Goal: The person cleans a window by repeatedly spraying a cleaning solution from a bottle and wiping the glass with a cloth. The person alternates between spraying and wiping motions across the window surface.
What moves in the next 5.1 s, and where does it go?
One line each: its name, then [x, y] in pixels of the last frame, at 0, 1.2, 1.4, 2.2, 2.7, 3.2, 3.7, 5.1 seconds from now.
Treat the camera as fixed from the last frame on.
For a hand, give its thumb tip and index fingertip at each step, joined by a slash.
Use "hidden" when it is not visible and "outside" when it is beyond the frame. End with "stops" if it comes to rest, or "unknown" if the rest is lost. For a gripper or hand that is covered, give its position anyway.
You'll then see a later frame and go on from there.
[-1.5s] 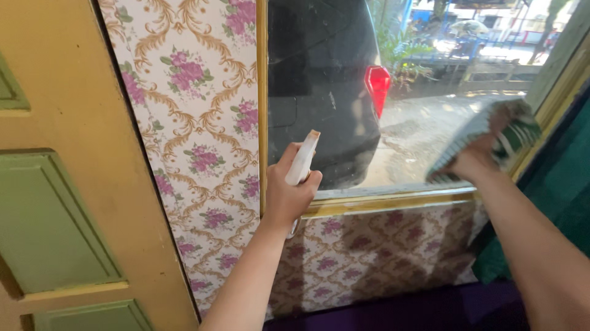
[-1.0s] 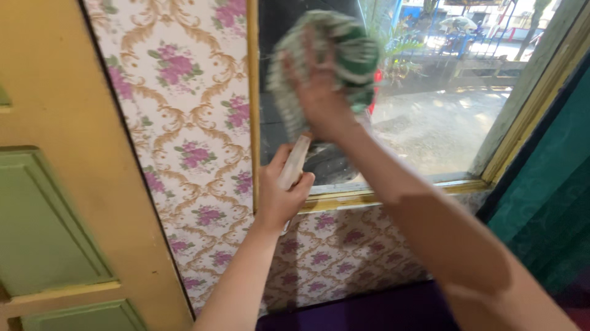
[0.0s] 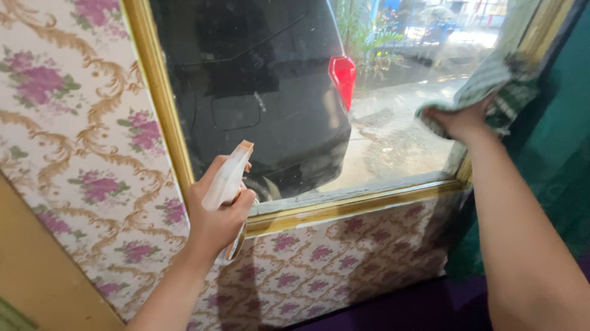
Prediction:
clear spray bottle with white and orange trigger: [229, 200] [227, 205] [227, 209] [234, 207] [350, 213] [362, 225] [318, 212] [264, 192]
green and white checked cloth: [484, 99] [370, 204] [337, 219] [457, 191] [433, 198] [431, 204] [429, 199] [449, 185]
left hand: [248, 188]/[248, 165] [249, 193]/[242, 170] [248, 194]/[243, 171] [253, 196]/[251, 172] [375, 182]/[369, 174] [391, 192]/[385, 191] [341, 186]/[331, 174] [277, 178]/[275, 162]
right hand: [421, 112]/[491, 81] [318, 222]/[325, 225] [301, 232]/[321, 213] [436, 178]/[467, 186] [414, 183]/[445, 185] [420, 186]/[441, 191] [405, 179]/[430, 186] [420, 173]/[446, 166]

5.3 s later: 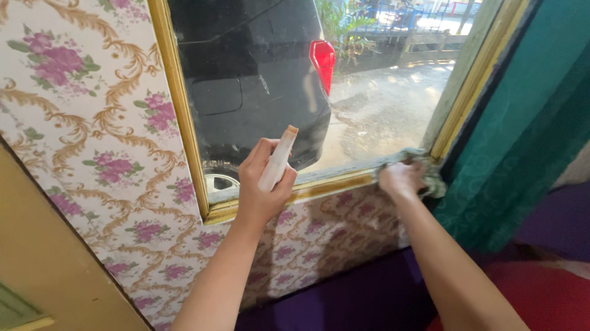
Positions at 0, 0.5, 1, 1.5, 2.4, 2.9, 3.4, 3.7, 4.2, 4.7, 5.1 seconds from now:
clear spray bottle with white and orange trigger: [275, 177] [275, 173] [274, 172] [274, 171] [276, 173] [181, 209] [183, 221] [188, 236] [216, 260] [221, 266] [212, 257]
green and white checked cloth: [415, 172] [421, 171] [418, 171] [361, 172] [381, 144] [250, 150] [236, 69] [242, 157] [314, 187] [343, 187] [257, 177]
left hand: [290, 164]/[286, 149] [291, 164]/[289, 148] [290, 164]/[285, 149] [292, 163]/[287, 150] [294, 166]/[291, 150] [202, 193]/[195, 170] [202, 206]/[197, 183] [201, 206]/[189, 181] [231, 228]/[229, 210] [239, 229]/[235, 220] [226, 228]/[219, 207]
right hand: [386, 167]/[406, 163] [398, 160]/[423, 156] [394, 159]/[422, 153] [333, 142]/[372, 147] [340, 140]/[378, 122] [234, 188]/[213, 160] [187, 103]/[183, 46] [227, 197]/[215, 162] [305, 211]/[299, 195] [326, 210]/[312, 191] [250, 206]/[248, 193]

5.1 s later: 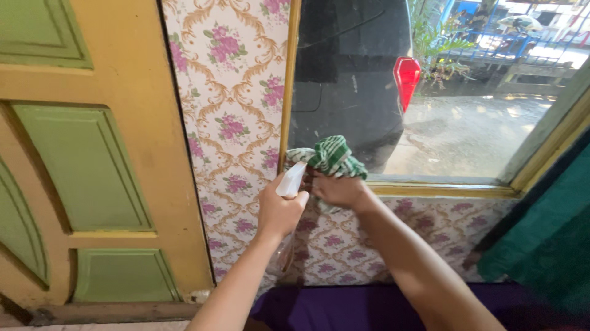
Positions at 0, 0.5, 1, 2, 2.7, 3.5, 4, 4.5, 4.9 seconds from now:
clear spray bottle with white and orange trigger: [287, 213] [294, 167] [300, 157] [298, 156] [297, 155] [292, 155] [291, 157] stops
green and white checked cloth: [327, 165] [372, 36] [361, 68] [361, 12] [372, 145] [516, 166] [420, 129] [353, 104] [510, 92]
left hand: [303, 193]/[299, 177] [309, 157]/[307, 133] [315, 142]/[309, 129] [309, 141]/[306, 131] [311, 138]/[303, 125] [303, 138]/[301, 119] [303, 137]/[301, 122] [302, 140]/[300, 114] [300, 139]/[298, 126]
right hand: [317, 189]/[316, 178] [333, 55]/[341, 11] [321, 85]/[336, 45] outside [348, 168]/[343, 139] [514, 145]/[544, 150] [394, 113]/[432, 97] [331, 129]/[320, 105] [467, 100]/[498, 75]

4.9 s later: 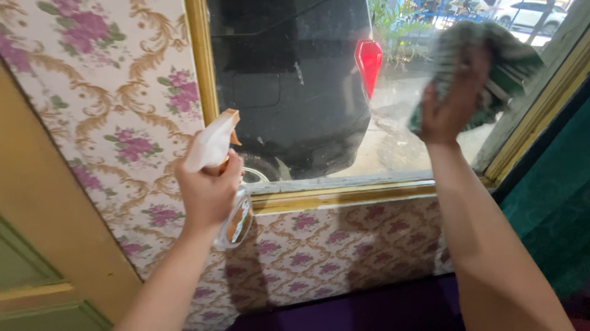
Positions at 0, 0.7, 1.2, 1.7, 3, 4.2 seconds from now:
green and white checked cloth: [479, 75] [501, 112] [294, 19] [298, 146] [383, 154] [463, 119]
left hand: [236, 151]/[232, 134] [240, 153]/[237, 131] [234, 152]/[229, 118] [238, 153]/[235, 131] [236, 157]/[233, 136] [231, 155]/[228, 131]
right hand: [433, 87]/[465, 56] [495, 75]/[534, 82] [239, 46]/outside [265, 176]/[257, 150] [324, 154]/[384, 119] [416, 98]/[490, 93]

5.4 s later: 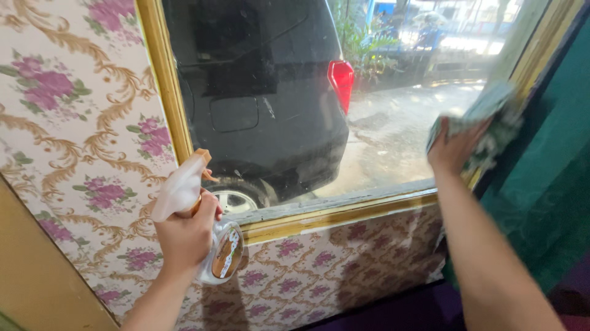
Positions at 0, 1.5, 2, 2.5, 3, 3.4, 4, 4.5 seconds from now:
clear spray bottle with white and orange trigger: [201, 216] [195, 216] [202, 211] [172, 230] [204, 226] [220, 220] [216, 211] [216, 208]
green and white checked cloth: [479, 127] [458, 24] [467, 94] [270, 137] [286, 174] [370, 160] [450, 164] [313, 152]
left hand: [210, 191]/[207, 171] [202, 187]/[198, 167] [215, 185]/[207, 160] [185, 202]/[171, 163] [222, 202]/[217, 178] [238, 200]/[233, 178] [232, 191]/[223, 170] [230, 194]/[219, 172]
right hand: [442, 116]/[492, 114] [405, 36]/[435, 10] [398, 119]/[472, 62] [212, 187]/[238, 106] [277, 202]/[257, 182] [337, 205]/[339, 146] [397, 186]/[446, 152] [266, 194]/[292, 141]

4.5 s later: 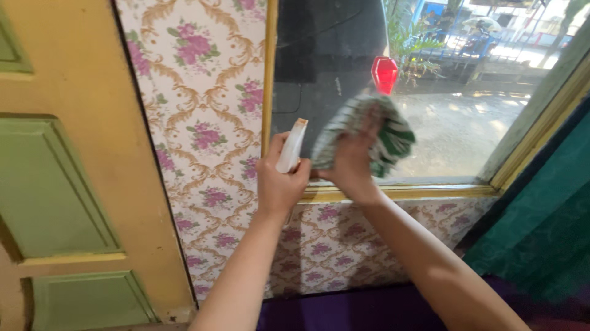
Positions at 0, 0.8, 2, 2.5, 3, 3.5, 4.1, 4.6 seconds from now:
clear spray bottle with white and orange trigger: [289, 165] [287, 166] [284, 171] [287, 175] [284, 170] [278, 170] [285, 174] [286, 171]
green and white checked cloth: [364, 136] hidden [436, 35] [409, 145] [440, 138] [448, 158] [456, 178] [559, 47]

